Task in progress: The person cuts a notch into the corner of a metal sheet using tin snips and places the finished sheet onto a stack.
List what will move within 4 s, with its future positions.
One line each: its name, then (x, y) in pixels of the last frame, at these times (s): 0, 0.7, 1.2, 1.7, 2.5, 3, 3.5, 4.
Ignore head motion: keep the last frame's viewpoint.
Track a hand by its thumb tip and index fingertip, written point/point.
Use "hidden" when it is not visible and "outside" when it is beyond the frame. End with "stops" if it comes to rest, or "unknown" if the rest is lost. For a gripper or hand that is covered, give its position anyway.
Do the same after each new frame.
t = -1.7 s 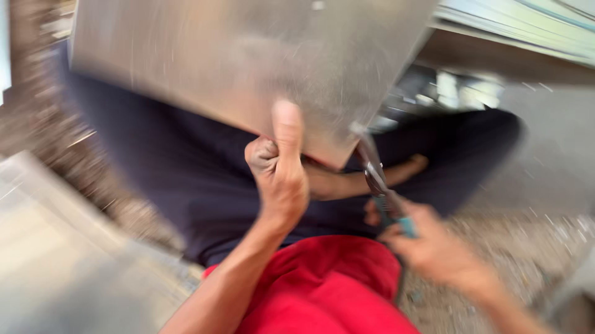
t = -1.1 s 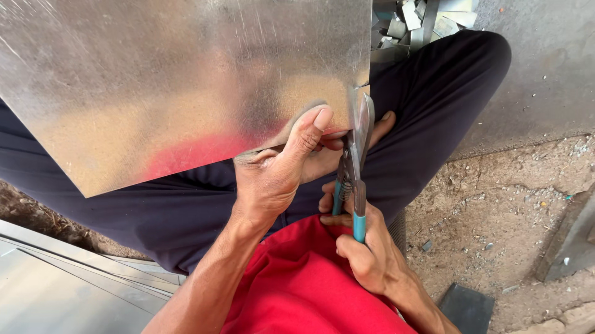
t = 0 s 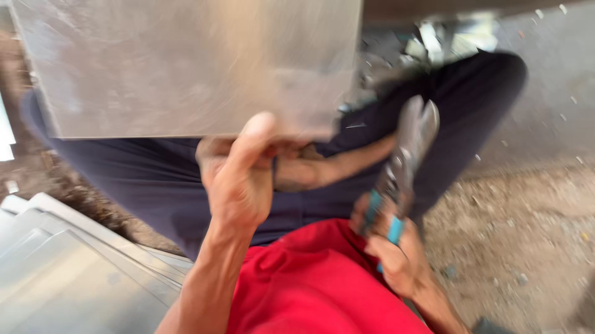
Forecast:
tin snips with teal handles: (400, 176) (383, 172) (369, 173) (304, 179) (360, 175) (350, 216) (283, 204) (322, 200)
galvanized metal sheet: (191, 65) (268, 78) (251, 83) (144, 91) (202, 88) (205, 110) (240, 101) (276, 43)
left hand: (289, 133)/(293, 120) (383, 123)/(382, 114) (350, 116)/(359, 107) (176, 194)/(138, 141) (236, 184)/(234, 187) (122, 174)/(118, 157) (186, 191)/(169, 168) (136, 19)/(166, 72)
right hand: (379, 245)/(363, 226) (360, 239)/(347, 218) (340, 247)/(324, 226) (350, 240)/(308, 207) (390, 225)/(387, 219) (367, 268)/(353, 244) (311, 261)/(290, 236) (350, 243)/(349, 238)

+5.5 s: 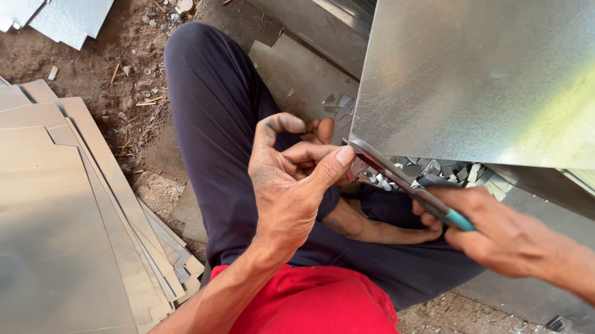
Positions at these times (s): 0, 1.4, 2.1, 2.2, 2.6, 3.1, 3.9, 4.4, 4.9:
tin snips with teal handles: (407, 184) (411, 260) (400, 253) (400, 256) (451, 304) (451, 283) (403, 262) (391, 253) (395, 255)
galvanized metal sheet: (483, 79) (542, 194) (538, 210) (534, 208) (520, 176) (506, 177) (509, 171) (496, 166) (501, 175)
left hand: (344, 153)/(305, 125) (454, 214)/(450, 212) (481, 159)/(456, 175) (499, 128)/(460, 157) (530, 250)/(520, 244) (525, 253)/(510, 245) (418, 209)/(410, 193) (401, 203)/(387, 191) (408, 211)/(378, 184)
right hand: (449, 232)/(419, 212) (391, 318)/(378, 293) (383, 305)/(375, 292) (387, 311)/(377, 295) (414, 333)/(404, 302) (418, 323)/(408, 301) (407, 332)/(381, 278) (375, 307)/(365, 270) (389, 306)/(379, 295)

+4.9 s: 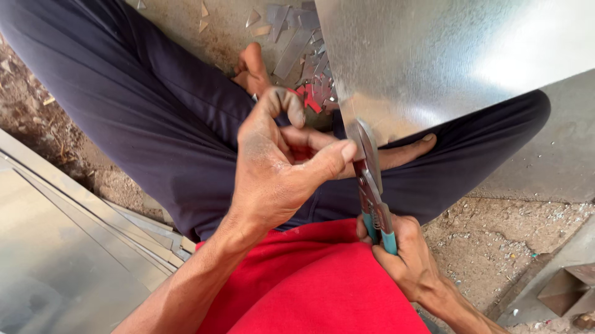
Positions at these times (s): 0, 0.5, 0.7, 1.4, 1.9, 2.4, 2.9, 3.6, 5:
tin snips with teal handles: (372, 187) (367, 178) (366, 176) (401, 207) (432, 201) (448, 173) (429, 186) (429, 166) (398, 196)
galvanized metal sheet: (446, 54) (446, 50) (443, 47) (459, 41) outside (388, 10) (391, 0) (382, 9) (375, 18)
left hand: (342, 143)/(298, 123) (346, 153)/(305, 126) (347, 152)/(306, 126) (349, 132)/(375, 80) (485, 125)/(473, 113) (477, 145)/(476, 132) (479, 126)/(472, 118) (493, 128)/(481, 118) (321, 123)/(320, 119)
right hand: (375, 243)/(364, 234) (371, 240)/(367, 236) (374, 239)/(366, 232) (388, 255)/(382, 249) (400, 253)/(386, 205) (411, 235)/(399, 199) (403, 251)/(385, 213) (405, 227)/(391, 214) (410, 257)/(388, 215)

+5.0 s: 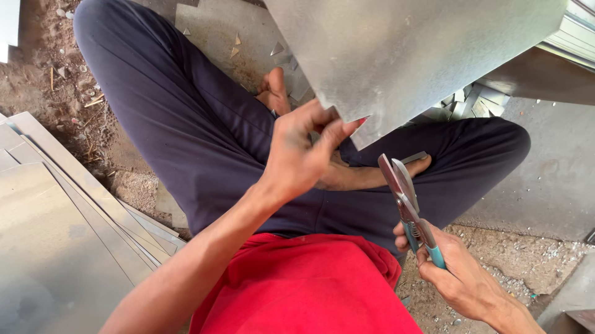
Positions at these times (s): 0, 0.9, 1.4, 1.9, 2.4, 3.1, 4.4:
tin snips with teal handles: (409, 209) (409, 185) (381, 175) (338, 137) (338, 139) (335, 149) (366, 149)
galvanized metal sheet: (404, 51) (418, 54) outside outside outside stops
left hand: (353, 129)/(351, 127) (371, 141)/(329, 116) outside outside outside (216, 95)/(220, 80) (128, 93)/(123, 60)
right hand: (418, 265)/(398, 227) (428, 243)/(420, 228) (383, 232)/(373, 220) (330, 195)/(330, 190) (340, 177)/(330, 172) (357, 200)/(334, 167) (417, 178)/(412, 172)

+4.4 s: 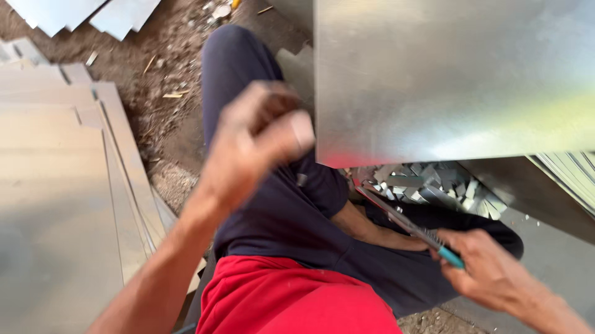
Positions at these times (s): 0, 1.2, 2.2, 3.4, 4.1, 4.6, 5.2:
tin snips with teal handles: (405, 223) (442, 236) (467, 271) (445, 236) (442, 238) (442, 265) (466, 259)
galvanized metal sheet: (451, 79) (533, 138) (533, 158) (499, 124) (494, 132) (496, 96) (520, 135)
left hand: (306, 127)/(299, 99) (434, 155)/(436, 150) (549, 237)/(544, 232) (429, 180)/(429, 121) (421, 186)/(431, 142) (510, 201)/(504, 194) (521, 231)/(517, 224)
right hand: (446, 265)/(442, 258) (441, 291)/(429, 266) (426, 305)/(424, 276) (449, 307)/(421, 246) (446, 293)/(437, 274) (405, 304)/(401, 265) (421, 292)/(425, 255)

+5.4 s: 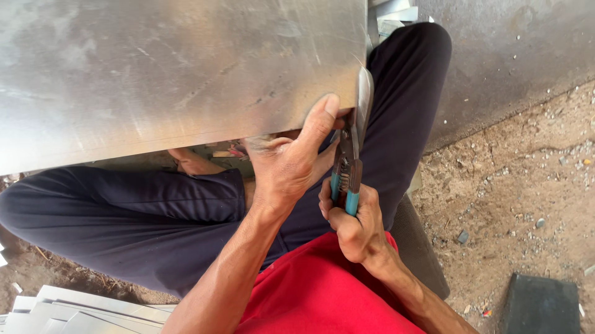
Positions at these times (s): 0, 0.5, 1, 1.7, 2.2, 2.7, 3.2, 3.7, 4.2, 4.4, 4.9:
tin snips with teal handles: (351, 147) (379, 161) (338, 164) (189, 188) (207, 193) (323, 177) (325, 174) (322, 163) (305, 160) (305, 184) (252, 169)
galvanized metal sheet: (181, 72) (125, 73) (37, 62) outside (23, 137) (172, 108) (179, 123) (183, 127) (139, 129) (113, 108) (80, 132)
left hand: (331, 104)/(330, 96) (327, 95)/(319, 93) (198, 124)/(230, 107) (33, 210)/(59, 210) outside/(16, 233) (278, 123)/(286, 115) (282, 134)/(283, 125) (281, 141)/(283, 134) (164, 164)/(152, 147) (167, 174)/(140, 162) (100, 216)/(54, 183)
right hand: (337, 213)/(327, 203) (372, 211)/(364, 208) (344, 219)/(336, 216) (219, 244)/(205, 223) (244, 230)/(235, 222) (325, 250)/(299, 206) (331, 238)/(306, 209) (317, 227)/(296, 204) (337, 195)/(335, 186) (323, 222)/(319, 220) (294, 216)/(263, 189)

